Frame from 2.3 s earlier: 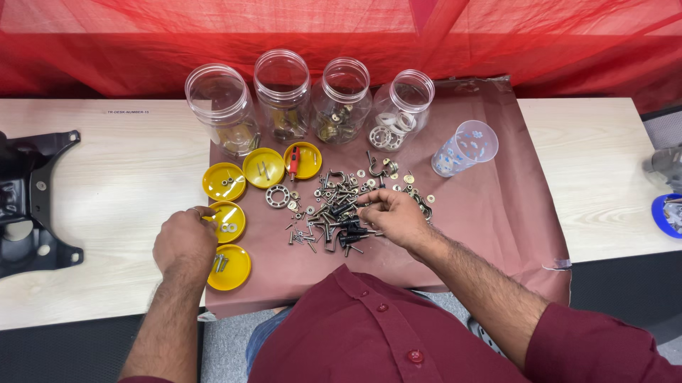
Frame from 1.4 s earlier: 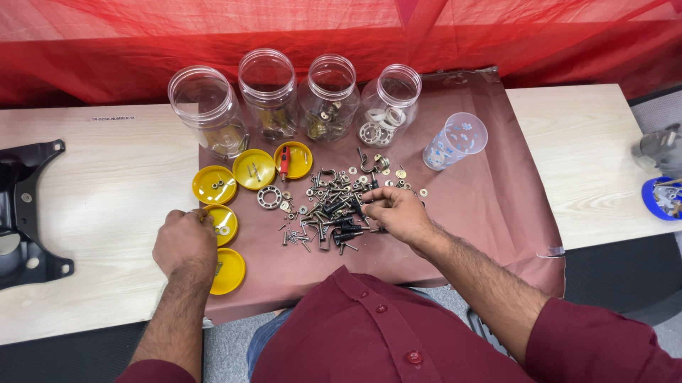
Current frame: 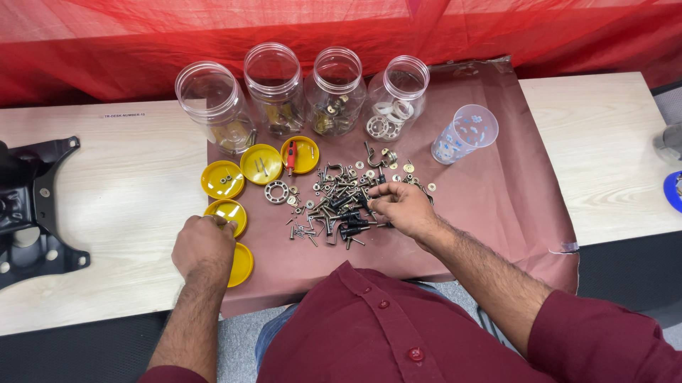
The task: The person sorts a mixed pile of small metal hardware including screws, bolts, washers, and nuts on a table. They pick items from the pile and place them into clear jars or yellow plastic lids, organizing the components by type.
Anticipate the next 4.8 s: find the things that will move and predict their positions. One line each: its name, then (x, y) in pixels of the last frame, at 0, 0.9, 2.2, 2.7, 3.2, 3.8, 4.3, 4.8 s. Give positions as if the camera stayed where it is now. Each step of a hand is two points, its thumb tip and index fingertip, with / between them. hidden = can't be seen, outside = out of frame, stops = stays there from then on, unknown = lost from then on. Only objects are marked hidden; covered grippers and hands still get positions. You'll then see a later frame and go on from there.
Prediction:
flat silver washer: hidden hidden (339, 216) (367, 217) (366, 218) (367, 218) (365, 212) (347, 190)
left hand: (234, 227)/(219, 228) (236, 227)/(220, 233) (336, 218)/(346, 218) (308, 224)/(303, 215) (317, 217)/(309, 208) (329, 212)/(322, 209) (333, 210)/(331, 212) (336, 195)/(341, 197)
right hand: (373, 204)/(369, 196) (365, 207)/(362, 201) (345, 220)/(338, 207) (372, 218)/(365, 212) (371, 218)/(365, 211) (373, 219)/(366, 211) (371, 212)/(365, 206) (358, 193)/(349, 181)

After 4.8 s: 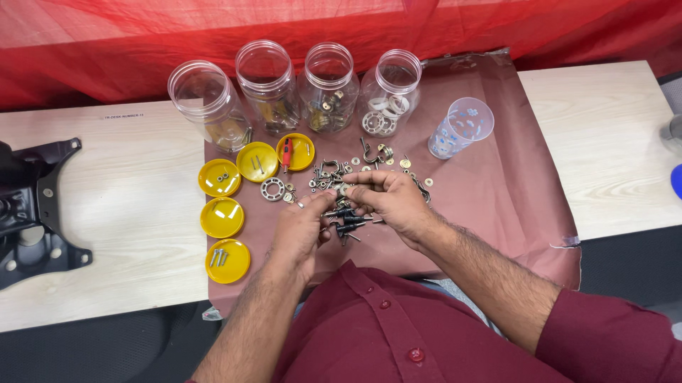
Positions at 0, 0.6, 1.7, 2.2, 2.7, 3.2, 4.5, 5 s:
flat silver washer: (344, 189) (409, 222) stops
U-shaped metal pipe clamp: hidden hidden (416, 188) (410, 191) (353, 185) (322, 184) hidden hidden
left hand: (330, 195)/(336, 197) (355, 181)/(364, 177) (340, 222)/(336, 214) (360, 216)/(353, 203) (356, 188)/(362, 190) (300, 190)/(315, 189) (331, 94)/(328, 89) (342, 203)/(340, 196)
right hand: (352, 193)/(344, 181) (397, 167)/(389, 168) (424, 195)/(430, 182) (412, 192)/(413, 189) (374, 174)/(363, 176) (334, 179)/(331, 163) (412, 203)/(414, 190) (394, 199)/(399, 177)

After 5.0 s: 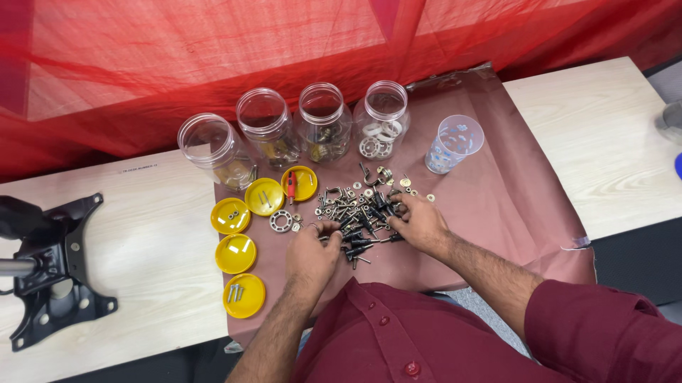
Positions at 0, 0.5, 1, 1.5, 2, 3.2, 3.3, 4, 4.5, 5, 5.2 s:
U-shaped metal pipe clamp: hidden hidden (389, 199) (356, 197) (341, 204) (316, 137) (307, 106) hidden hidden hidden hidden
left hand: (337, 233)/(336, 226) (340, 246)/(337, 238) (350, 240)/(346, 227) (354, 212)/(353, 200) (332, 203)/(339, 221) (303, 130)/(304, 129) (293, 103)/(296, 103) (330, 182)/(326, 176) (338, 221)/(336, 214) stops
right hand: (391, 221)/(393, 199) (392, 212)/(390, 205) (386, 199)/(382, 200) (369, 186)/(359, 195) (351, 201)/(351, 202) (372, 184)/(365, 197) (379, 186)/(373, 199) (396, 222)/(398, 197) (394, 226)/(393, 205) (397, 222)/(391, 202) (391, 223)/(386, 206)

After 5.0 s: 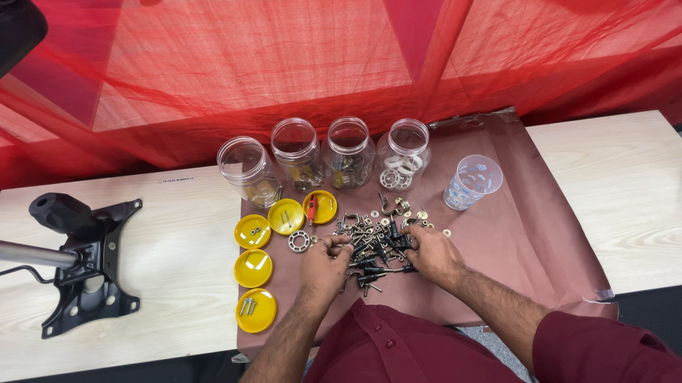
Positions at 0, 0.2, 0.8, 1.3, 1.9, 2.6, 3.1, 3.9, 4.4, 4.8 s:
black rubber-sleeved stem: (409, 242) (405, 244) (397, 234) (368, 221) (349, 224) (317, 214) (265, 141) hidden hidden hidden
U-shaped metal pipe clamp: hidden hidden hidden hidden hidden hidden hidden hidden (413, 224) (414, 210)
left hand: (349, 248)/(349, 243) (349, 249)/(349, 244) (353, 252)/(352, 245) (360, 234)/(358, 222) (337, 233)/(338, 228) (301, 214)/(306, 211) (255, 138)/(252, 135) (276, 183)/(275, 179) (307, 275)/(303, 271) (328, 286)/(324, 281)
right hand: (410, 254)/(406, 233) (404, 254)/(400, 236) (393, 240)/(392, 235) (384, 215)/(377, 214) (361, 208)/(357, 219) (350, 221)/(345, 212) (362, 230)/(357, 225) (363, 237)/(359, 232) (433, 231)/(431, 224) (408, 218)/(418, 206)

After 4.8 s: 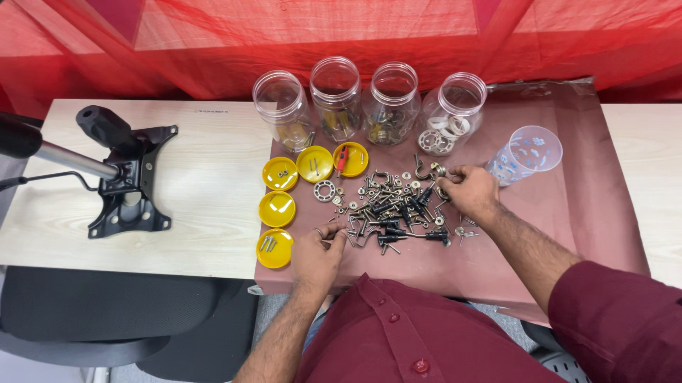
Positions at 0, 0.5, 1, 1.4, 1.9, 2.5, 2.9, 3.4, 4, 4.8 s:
U-shaped metal pipe clamp: (448, 176) (443, 174) (402, 171) (391, 162) (387, 157) (377, 155) (380, 151) (385, 91) (363, 75) hidden
left hand: (344, 233)/(341, 228) (360, 227)/(362, 222) (388, 164)/(402, 180) (374, 165)/(389, 174) (356, 151)/(374, 163) (355, 161)/(365, 169) (366, 160)/(368, 153) (376, 98)/(371, 100) (369, 86)/(366, 78) (354, 224)/(354, 219)
right hand: (439, 183)/(453, 173) (438, 174)/(434, 179) (417, 174)/(406, 169) (414, 160)/(399, 158) (406, 156)/(402, 146) (392, 169)/(392, 161) (394, 170)/(393, 160) (420, 159)/(416, 150) (426, 193)/(425, 187) (410, 223)/(415, 194)

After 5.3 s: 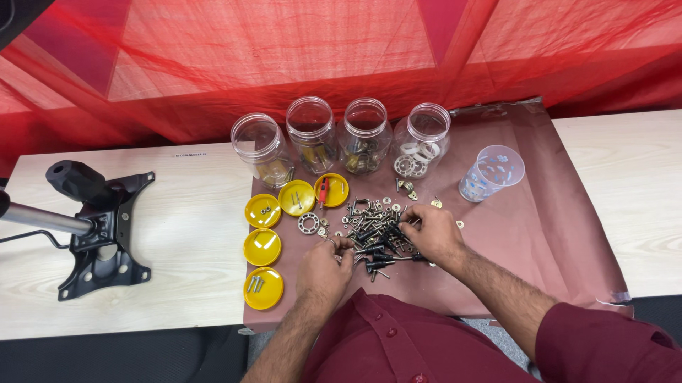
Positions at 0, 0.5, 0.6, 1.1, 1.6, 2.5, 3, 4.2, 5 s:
U-shaped metal pipe clamp: (410, 222) (369, 226) (367, 222) (362, 225) (361, 226) (360, 217) (363, 199) hidden hidden
left hand: (350, 252)/(349, 248) (370, 235)/(369, 220) (365, 233)/(363, 218) (350, 228)/(358, 235) (344, 224)/(353, 233) (350, 228)/(355, 220) (340, 210)/(350, 215) (352, 114)/(346, 107) (364, 241)/(363, 235)
right hand: (403, 226)/(404, 219) (379, 213)/(372, 214) (379, 212)/(371, 212) (376, 210)/(361, 215) (373, 208)/(365, 219) (377, 221)/(375, 211) (380, 204)/(375, 198) (422, 222)/(423, 216) (434, 251)/(447, 229)

